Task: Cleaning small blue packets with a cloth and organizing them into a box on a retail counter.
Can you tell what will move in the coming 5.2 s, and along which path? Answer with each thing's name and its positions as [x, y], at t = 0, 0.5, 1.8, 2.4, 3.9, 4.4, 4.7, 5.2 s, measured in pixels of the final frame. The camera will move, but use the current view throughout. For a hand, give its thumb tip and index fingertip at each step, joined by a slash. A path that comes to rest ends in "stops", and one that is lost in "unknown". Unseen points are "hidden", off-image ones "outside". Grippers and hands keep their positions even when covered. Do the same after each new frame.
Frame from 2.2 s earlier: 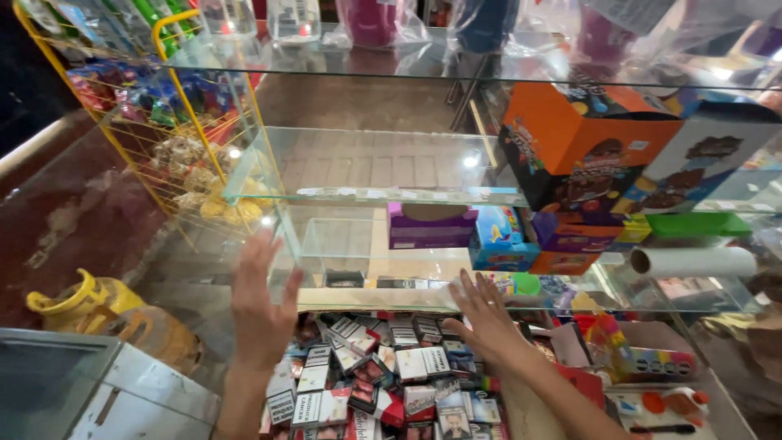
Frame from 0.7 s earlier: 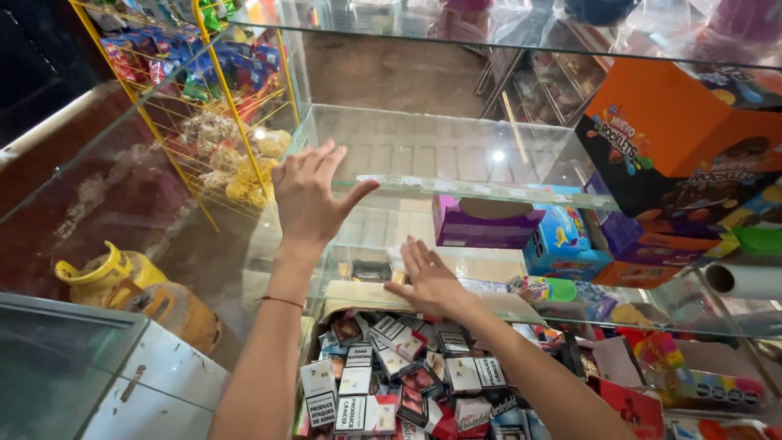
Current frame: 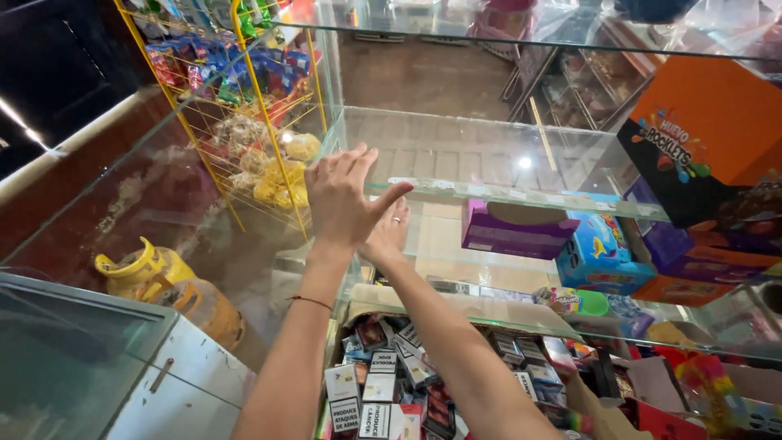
small white wiping cloth: hidden hidden [374, 245] [423, 219] [430, 204] [436, 164] [440, 136] hidden
right hand: [356, 221]/[382, 200] [337, 274]/[338, 247] [332, 298]/[357, 250] [385, 233]/[425, 218] [441, 212]/[439, 214] [435, 195]/[427, 201] [440, 137]/[430, 140] [426, 198]/[420, 198]

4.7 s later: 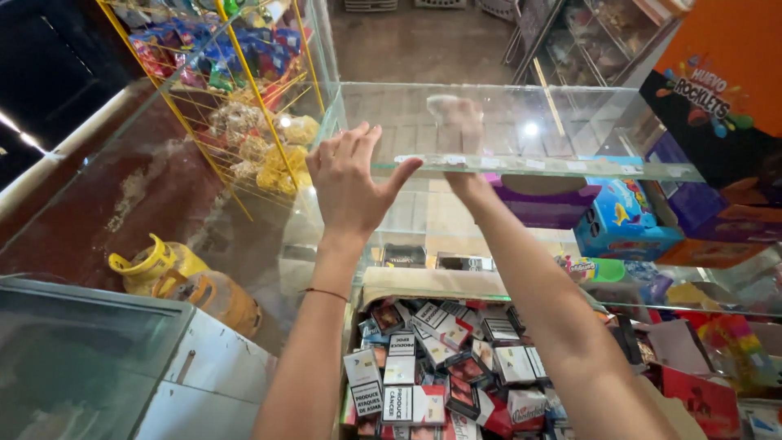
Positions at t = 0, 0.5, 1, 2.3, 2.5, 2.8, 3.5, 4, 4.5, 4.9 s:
small white wiping cloth: [442, 106] hidden hidden hidden [441, 173] [443, 190] [447, 243] [385, 266] [371, 274] [359, 280]
right hand: [442, 107]/[432, 111] [431, 174]/[425, 174] [388, 156]/[386, 137] [391, 189]/[386, 193] [437, 186]/[435, 187] [451, 217]/[447, 218] [431, 283]/[439, 242] [382, 325]/[375, 278] [376, 210]/[375, 194] [362, 265]/[361, 266]

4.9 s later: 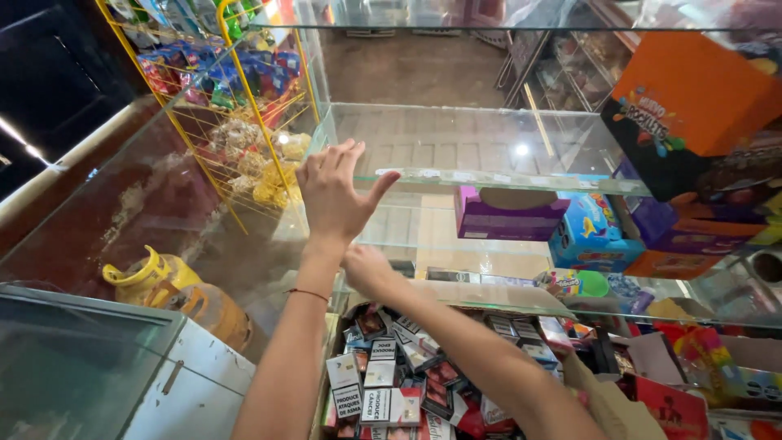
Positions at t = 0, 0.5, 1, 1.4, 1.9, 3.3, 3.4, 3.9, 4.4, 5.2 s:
small white wiping cloth: [342, 278] [327, 285] [326, 190] [313, 220] [319, 178] [312, 266] [337, 242] [385, 197] [393, 247] [508, 279]
glass display case door: [202, 226] [202, 226] [193, 235] [194, 235] [196, 231] [197, 229] [199, 225] [205, 226] [213, 242] [222, 242]
left hand: [400, 177]/[363, 148] [325, 286]/[287, 269] [187, 318]/[151, 279] [182, 320]/[189, 283] [183, 319]/[192, 282] [181, 319]/[190, 288] [182, 319]/[189, 283] [180, 319]/[183, 289] [175, 313]/[180, 283] [184, 312]/[189, 280]
right hand: [348, 270]/[347, 271] [326, 287]/[321, 278] [333, 207]/[327, 195] [314, 232]/[315, 232] [320, 175]/[319, 177] [330, 273]/[318, 278] [347, 248]/[346, 257] [398, 215]/[387, 208] [373, 269]/[388, 236] [469, 325]/[503, 281]

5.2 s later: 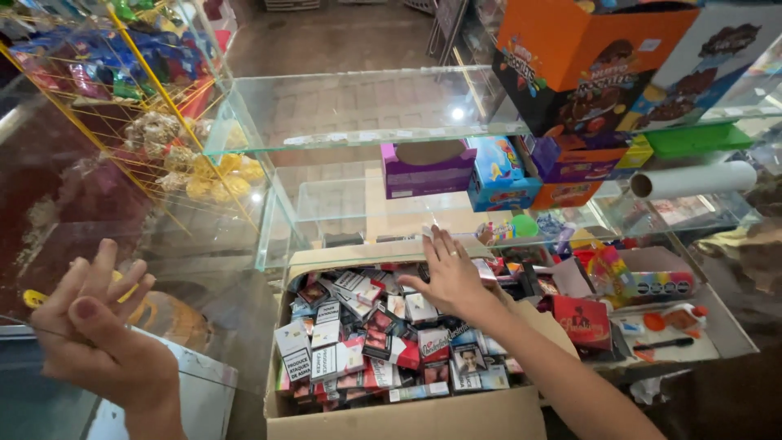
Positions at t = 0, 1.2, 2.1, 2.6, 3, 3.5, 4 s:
small white wiping cloth: [429, 231] [267, 218] [413, 222] [493, 234] stops
orange Rocklets box: [586, 71] [586, 71] [586, 71] [586, 71] [575, 65] [580, 61] [591, 92]
glass display case door: [122, 232] [68, 202] [82, 194] hidden hidden hidden hidden
left hand: [73, 297]/[80, 269] [69, 311]/[96, 283] [79, 305]/[84, 271] [237, 330]/[233, 326] unknown
right hand: [397, 277]/[426, 233] [252, 255]/[261, 225] [391, 269]/[416, 230] [482, 241]/[502, 204] [517, 102]/[667, 47] [535, 91]/[658, 48] [561, 161]/[718, 121]

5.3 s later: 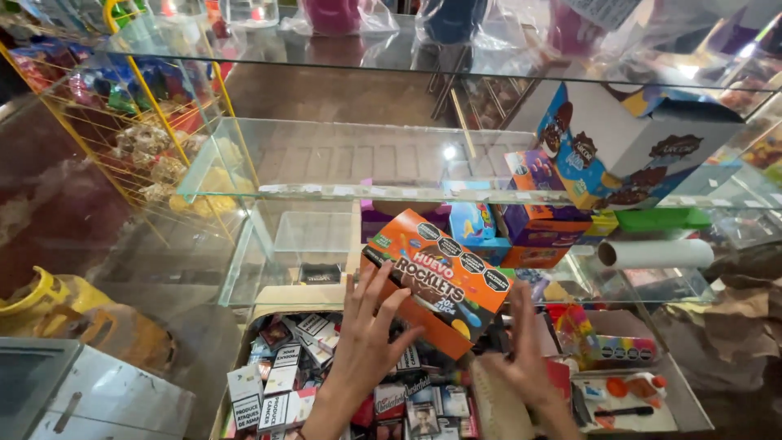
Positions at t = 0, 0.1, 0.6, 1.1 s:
orange Rocklets box: [435, 281] [437, 282] [426, 297] [453, 306]
left hand: [423, 330]/[409, 293] [424, 327]/[408, 299] [408, 341]/[393, 323] [431, 370]/[407, 355]
right hand: [483, 351]/[528, 281] [505, 326]/[511, 277] [478, 340]/[478, 310] [563, 276]/[550, 285]

